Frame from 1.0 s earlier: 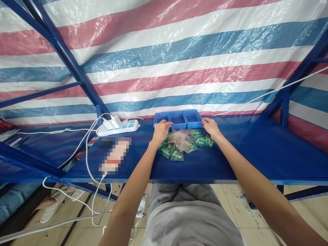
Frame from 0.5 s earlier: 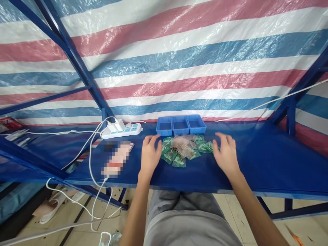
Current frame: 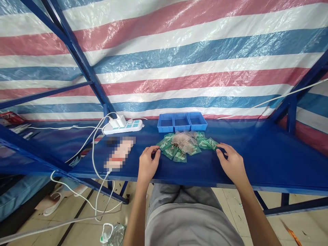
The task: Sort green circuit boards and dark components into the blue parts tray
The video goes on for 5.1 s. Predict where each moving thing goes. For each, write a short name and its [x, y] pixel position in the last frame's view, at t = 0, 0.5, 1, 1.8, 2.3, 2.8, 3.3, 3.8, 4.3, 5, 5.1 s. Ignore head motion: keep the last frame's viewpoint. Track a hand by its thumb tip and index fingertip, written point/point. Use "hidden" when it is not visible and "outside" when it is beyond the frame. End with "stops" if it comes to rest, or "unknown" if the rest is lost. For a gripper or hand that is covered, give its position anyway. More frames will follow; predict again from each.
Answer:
left hand: [159, 150]/[160, 148] [161, 156]/[159, 149] [169, 149]/[170, 144] [183, 126]/[184, 127] [185, 129]/[186, 130] [183, 132]/[185, 130] stops
right hand: [218, 150]/[216, 146] [218, 150]/[214, 148] [207, 148]/[203, 145] [186, 130]/[184, 126] [186, 131]/[186, 133] [186, 132]/[185, 131] [188, 129]/[185, 130] [187, 132]/[185, 134] stops

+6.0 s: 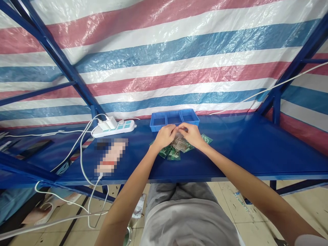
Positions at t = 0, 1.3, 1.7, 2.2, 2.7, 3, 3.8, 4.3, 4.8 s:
small clear bag with dark component: hidden hidden hidden hidden hidden hidden [187, 130] [187, 121] [180, 124]
left hand: [177, 128]/[175, 134] [156, 125]/[157, 123] [157, 123]/[158, 121] [174, 131]/[173, 133] [178, 133]/[174, 128] [180, 136]/[176, 133] [173, 130]/[174, 130] [164, 125]/[166, 124] [170, 128]/[172, 126]
right hand: [180, 130]/[177, 130] [173, 116]/[170, 116] [175, 114]/[172, 114] [179, 133]/[178, 132] [183, 131]/[179, 131] [185, 133]/[182, 130] [190, 130]/[186, 129] [189, 125]/[186, 121] [186, 126]/[179, 122]

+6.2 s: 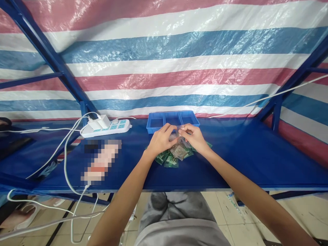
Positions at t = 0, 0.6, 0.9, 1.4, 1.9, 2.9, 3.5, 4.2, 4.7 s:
small clear bag with dark component: [178, 132] [176, 127] [176, 133] [176, 131] [177, 133] [186, 122] stops
green circuit board: hidden hidden hidden hidden hidden [191, 138] [189, 135] [175, 133] [176, 131]
left hand: [177, 138]/[176, 130] [172, 132]/[172, 122] [175, 134]/[176, 128] [172, 132]/[174, 126] [175, 136]/[176, 132] [169, 132]/[171, 129] [169, 132]/[172, 129] [169, 135]/[175, 129] [171, 131]/[171, 133]
right hand: [178, 132]/[182, 136] [181, 132]/[178, 130] [183, 132]/[179, 131] [179, 131]/[180, 135] [179, 130]/[180, 133] [195, 123]/[192, 124] [188, 138]/[189, 132] [179, 134]/[177, 131] [178, 132]/[179, 136]

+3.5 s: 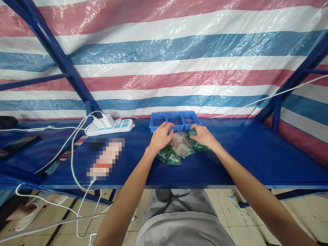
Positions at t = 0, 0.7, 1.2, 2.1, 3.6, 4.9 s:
green circuit board: [192, 133] [178, 130] [179, 128] [179, 127] [178, 126] [160, 119]
left hand: [172, 130]/[175, 127] [172, 133]/[178, 127] [174, 128]/[174, 131] [175, 131]/[177, 128] [176, 130]/[179, 121] [159, 122]/[159, 121]
right hand: [191, 136]/[191, 130] [182, 131]/[180, 129] [181, 130]/[182, 133] [183, 127]/[183, 133] [185, 128]/[181, 128] [187, 129]/[186, 123]

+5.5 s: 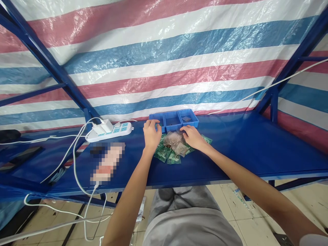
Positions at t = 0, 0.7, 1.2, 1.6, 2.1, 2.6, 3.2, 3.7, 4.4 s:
small clear bag with dark component: hidden [177, 135] [178, 129] [178, 129] [177, 126] [177, 130] [177, 130] [175, 127] [177, 131]
left hand: [158, 125]/[160, 123] [167, 131]/[171, 130] [177, 135]/[177, 127] [177, 134]/[177, 127] [173, 128]/[175, 129] [174, 130]/[175, 130] [176, 132]/[177, 128] [174, 132]/[175, 124] [175, 130]/[176, 130]
right hand: [185, 134]/[179, 131] [185, 133]/[183, 135] [180, 127]/[181, 129] [181, 127]/[182, 129] [181, 127]/[182, 125] [178, 130]/[180, 132] [179, 129]/[179, 131] [181, 128]/[178, 128] [180, 129]/[180, 131]

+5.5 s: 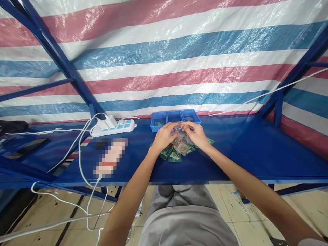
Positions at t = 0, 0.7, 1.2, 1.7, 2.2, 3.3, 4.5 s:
small clear bag with dark component: hidden [176, 136] [176, 136] [176, 136] [176, 135] [182, 130] [181, 126]
left hand: [177, 132]/[180, 125] [161, 124]/[162, 121] [172, 131]/[174, 132] [162, 122]/[164, 121] [160, 124]/[160, 121] [180, 129]/[183, 127] [177, 130]/[181, 123]
right hand: [185, 128]/[180, 125] [183, 132]/[179, 131] [180, 135]/[180, 136] [182, 134]/[181, 136] [181, 133]/[180, 135] [186, 126]/[184, 126] [186, 127]/[183, 125]

